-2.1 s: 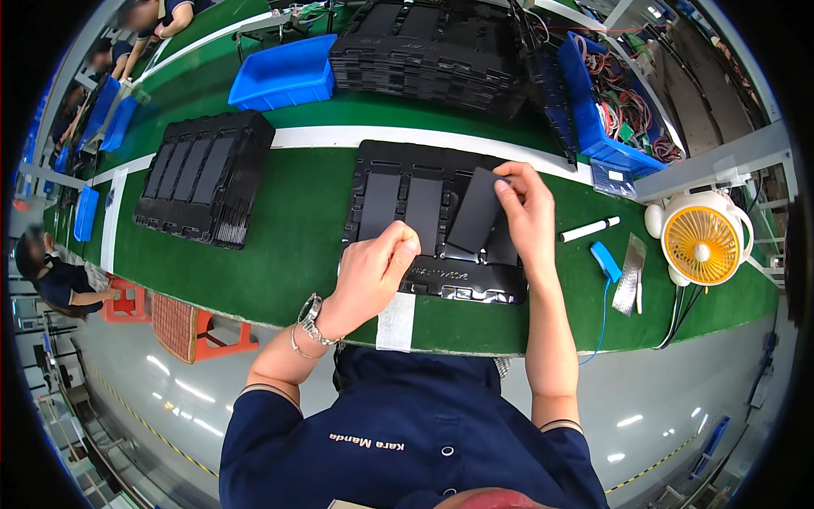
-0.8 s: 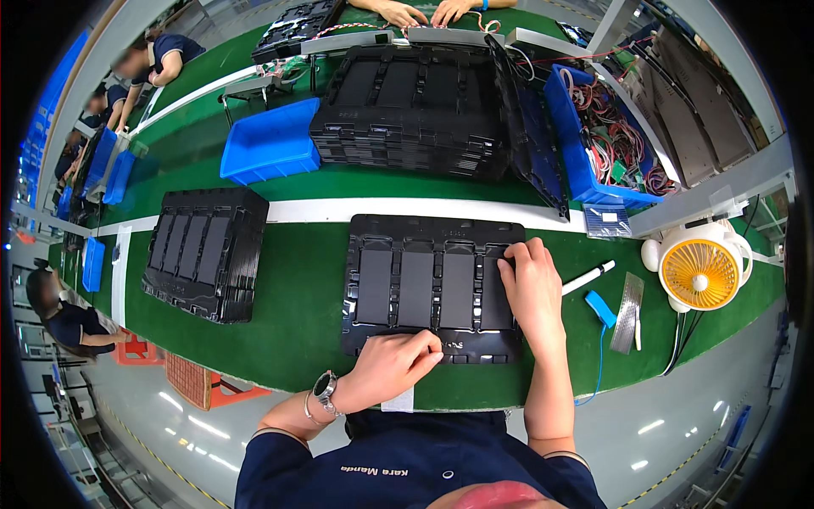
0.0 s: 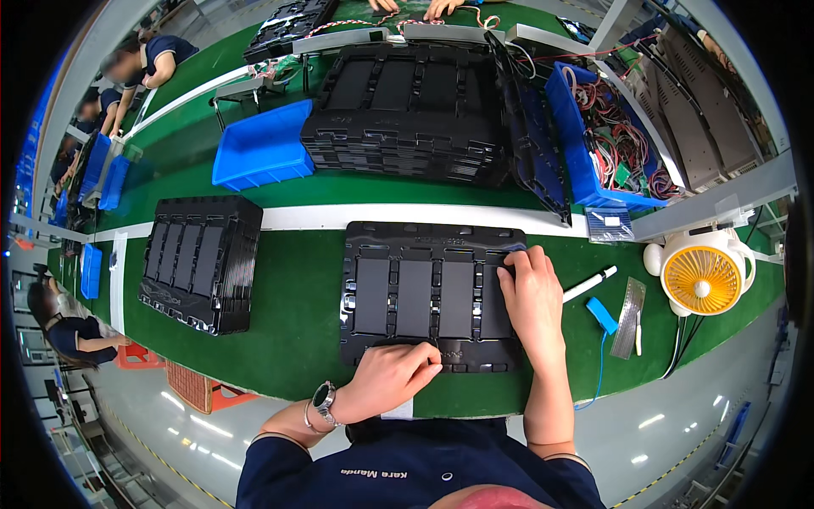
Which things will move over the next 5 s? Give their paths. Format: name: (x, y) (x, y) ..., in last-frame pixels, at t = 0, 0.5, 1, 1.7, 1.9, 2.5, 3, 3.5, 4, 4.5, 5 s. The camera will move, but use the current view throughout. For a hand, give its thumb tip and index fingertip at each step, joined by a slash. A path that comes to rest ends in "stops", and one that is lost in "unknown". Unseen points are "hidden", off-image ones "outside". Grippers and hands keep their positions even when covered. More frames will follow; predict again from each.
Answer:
dark rectangular panel: (495, 298) (494, 300) (494, 304) (497, 296) (477, 292) (438, 296) (403, 275) (408, 277) (417, 289) (435, 315) (471, 278)
left hand: (438, 367)/(433, 361) (438, 366)/(432, 361) (437, 365)/(430, 360) (437, 356)/(432, 351) (431, 343)/(430, 328) (437, 333)/(441, 310) (418, 325)/(409, 286) (420, 325)/(409, 289) (409, 316)/(421, 300) (431, 333)/(449, 357) (404, 310)/(404, 298)

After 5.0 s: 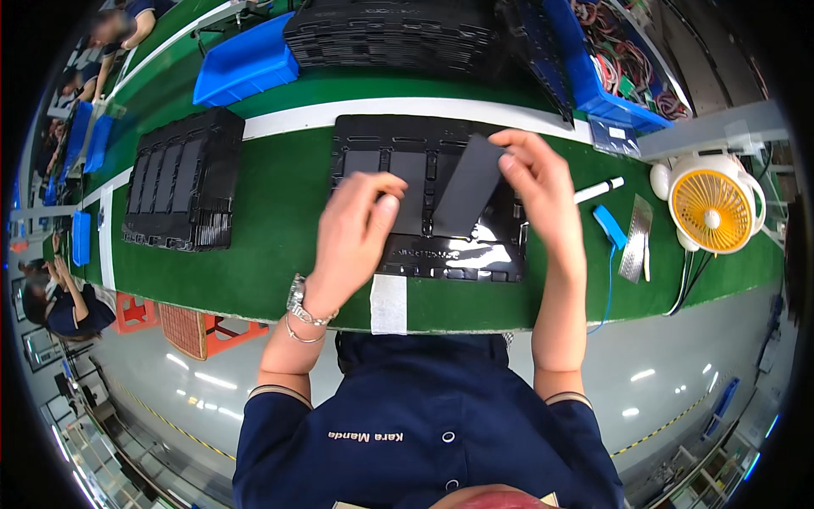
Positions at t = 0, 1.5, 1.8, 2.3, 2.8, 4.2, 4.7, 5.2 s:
dark rectangular panel: (468, 186) (427, 164) (234, 136) (192, 173) (192, 173) hidden hidden hidden
black plastic tray with panels: (430, 197) (341, 185) (187, 177) (177, 178) (174, 168) (163, 182) stops
stack of black trays with panels: (392, 32) (392, 32) (392, 32) (392, 32) (392, 32) (419, 1) (409, 17) (412, 27)
black tray lid with white label: (537, 57) (537, 57) (537, 57) (537, 57) (537, 57) (539, 8) outside outside
left hand: (394, 200)/(394, 188) (241, 221)/(228, 189) (123, 238)/(124, 216) (128, 199)/(127, 191) (127, 187)/(123, 182) (321, 24)/(334, 27) (325, 41)/(343, 40) (312, 55)/(337, 50)
right hand: (504, 165)/(496, 145) (484, 174)/(488, 186) (462, 188)/(468, 191) (456, 188)/(465, 189) (446, 196)/(460, 194) (567, 83)/(554, 71) (599, 86)/(582, 69) (535, 49)/(518, 41)

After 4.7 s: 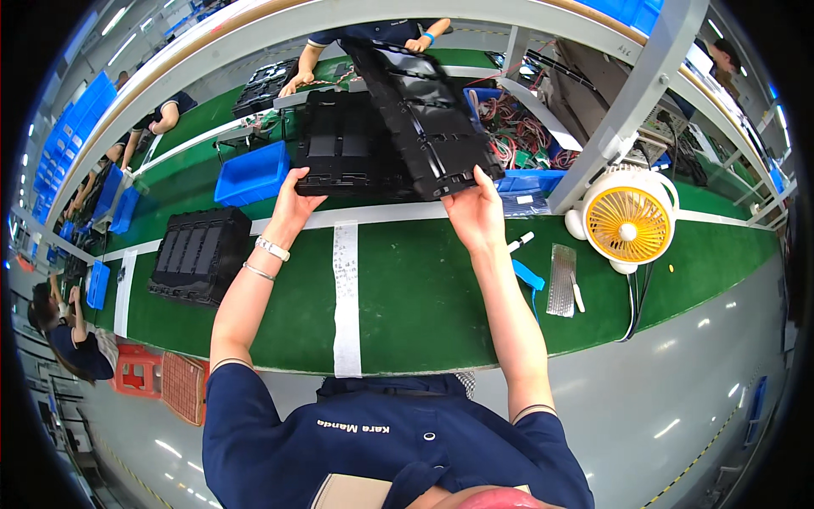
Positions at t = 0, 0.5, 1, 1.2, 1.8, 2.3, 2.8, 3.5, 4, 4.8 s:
stack of black trays with panels: (359, 146) (363, 153) (352, 199) (358, 253) (358, 275) (364, 300) (356, 301) (364, 277) stops
black tray lid with white label: (422, 117) (424, 118) (429, 153) (435, 215) (479, 201) (366, 264) (354, 271) (357, 141) (363, 145) (368, 143)
white marker pen: (520, 242) (520, 242) (520, 242) (520, 242) (520, 242) (520, 242) (520, 242) (520, 242) (520, 242) (507, 254)
left hand: (304, 168)/(316, 167) (297, 177)/(314, 174) (285, 242)/(301, 231) (288, 298)/(303, 285) (291, 296)/(280, 278) (279, 297)/(283, 277) (272, 276)/(283, 270) (285, 160)/(293, 160) (296, 157)/(306, 159) (280, 276)/(280, 255)
right hand: (480, 167)/(465, 159) (447, 153)/(438, 150) (462, 203)/(455, 196) (471, 272)/(462, 261) (502, 281)/(507, 260) (462, 286)/(431, 262) (446, 285)/(418, 264) (495, 269)/(487, 255) (495, 267)/(489, 256) (501, 267)/(503, 258)

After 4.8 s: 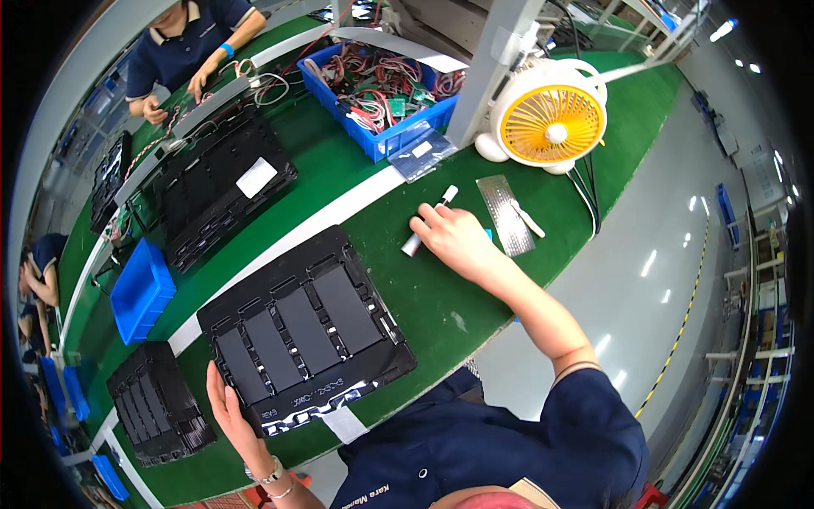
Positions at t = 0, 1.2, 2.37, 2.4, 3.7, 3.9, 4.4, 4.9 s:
white marker pen: (430, 220) (385, 158) stops
clear sheet of small stickers: (505, 215) (508, 214) (438, 399) (435, 402) (409, 262) stops
left hand: (226, 388)/(211, 365) (234, 388)/(220, 365) (216, 325)/(211, 306) (216, 329)/(211, 311) (180, 408)/(157, 401) (176, 402)/(144, 394) (171, 391)/(143, 381) (181, 396)/(141, 382)
right hand: (431, 237)/(428, 227) (526, 200)/(519, 178) (407, 372)/(388, 343) (404, 372)/(385, 344) (408, 217)/(401, 195) (354, 194)/(351, 176) (292, 149)/(296, 156) (283, 154)/(281, 161)

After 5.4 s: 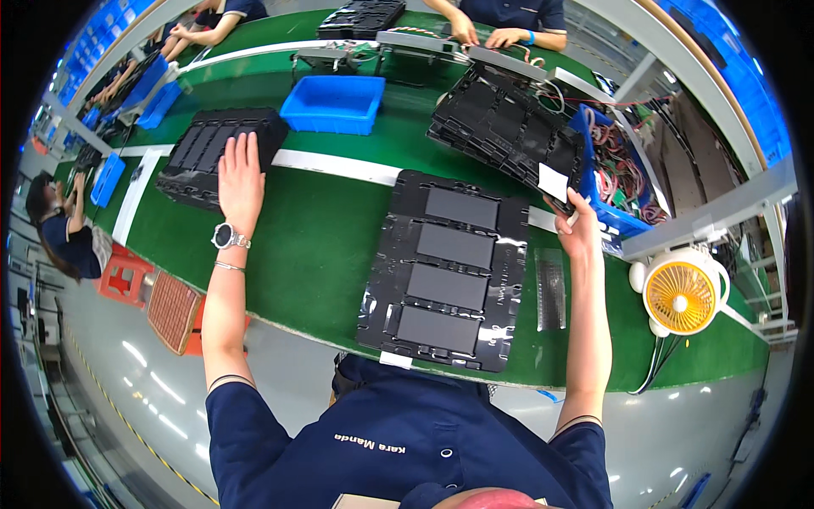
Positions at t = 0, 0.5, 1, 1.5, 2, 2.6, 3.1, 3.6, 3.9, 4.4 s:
black tray lid with white label: (509, 130) (532, 187) (640, 375) (685, 414) (679, 354) (676, 361) stops
clear sheet of small stickers: (549, 289) (549, 289) (549, 289) (549, 289) (549, 289) (549, 289) (546, 287) (483, 259) (445, 261) (443, 267)
left hand: (260, 173)/(253, 131) (346, 190)/(344, 149) (340, 196)/(336, 162) (346, 194)/(340, 160) (344, 227)/(337, 192) (372, 241)/(371, 205) (376, 233)/(378, 196) (468, 277)/(474, 233) (446, 246)/(446, 237) (443, 237)/(446, 246)
right hand: (569, 189)/(562, 185) (586, 265)/(582, 254) (626, 465)/(633, 450) (651, 476)/(653, 470) (671, 374)/(663, 378) (598, 306)/(607, 288) (560, 261)/(566, 252) (489, 263)/(492, 225) (495, 194)/(504, 175) (496, 213)/(503, 192)

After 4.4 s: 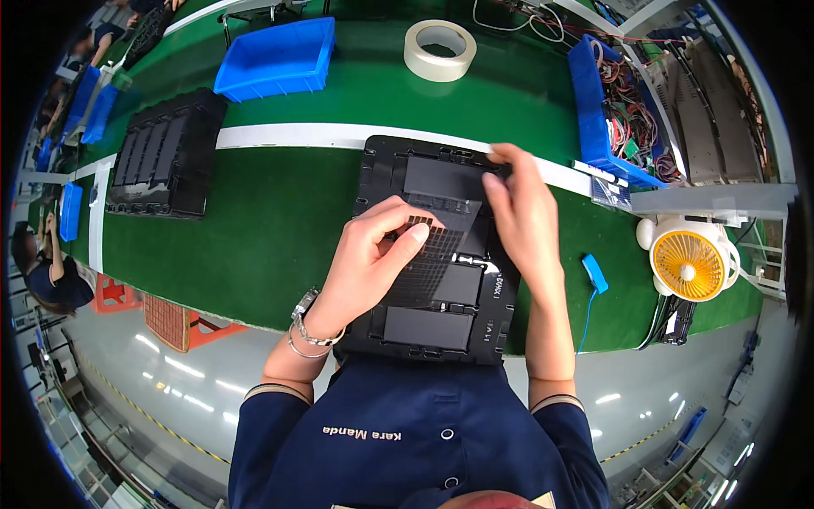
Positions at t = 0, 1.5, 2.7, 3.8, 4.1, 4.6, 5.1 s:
clear sheet of small stickers: (430, 255) (432, 265) (423, 250) (482, 297) (483, 284) (483, 288) (480, 291)
dark rectangular panel: (445, 179) (445, 179) (453, 186) (426, 239) stops
left hand: (426, 227)/(431, 233) (447, 248)/(448, 242) (439, 211)/(435, 204) (451, 285)/(457, 286) stops
right hand: (491, 181)/(499, 154) (460, 247)/(470, 248) (483, 187)/(489, 188) (489, 223)/(483, 221) (473, 227)/(467, 227) (468, 225)/(466, 230) (466, 225)/(465, 228)

